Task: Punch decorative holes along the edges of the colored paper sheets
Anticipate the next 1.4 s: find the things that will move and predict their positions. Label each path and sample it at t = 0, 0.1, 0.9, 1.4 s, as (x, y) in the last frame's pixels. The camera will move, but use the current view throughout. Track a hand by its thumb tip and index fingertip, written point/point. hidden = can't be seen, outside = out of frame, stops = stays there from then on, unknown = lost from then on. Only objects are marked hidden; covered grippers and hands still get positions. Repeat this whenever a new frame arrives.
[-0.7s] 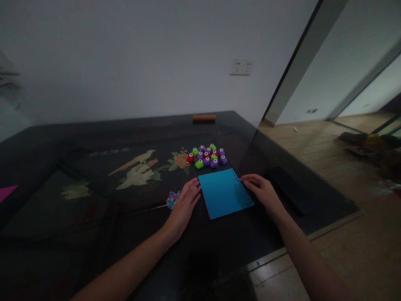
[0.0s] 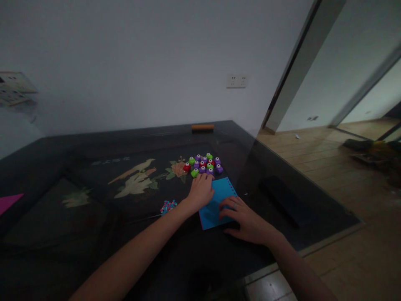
left hand: (211, 187)/(214, 180) (211, 188)/(214, 180) (211, 186)/(215, 180) (187, 226)/(191, 212)
right hand: (227, 230)/(221, 221) (226, 229)/(220, 220) (223, 224)/(219, 218) (248, 201)/(244, 199)

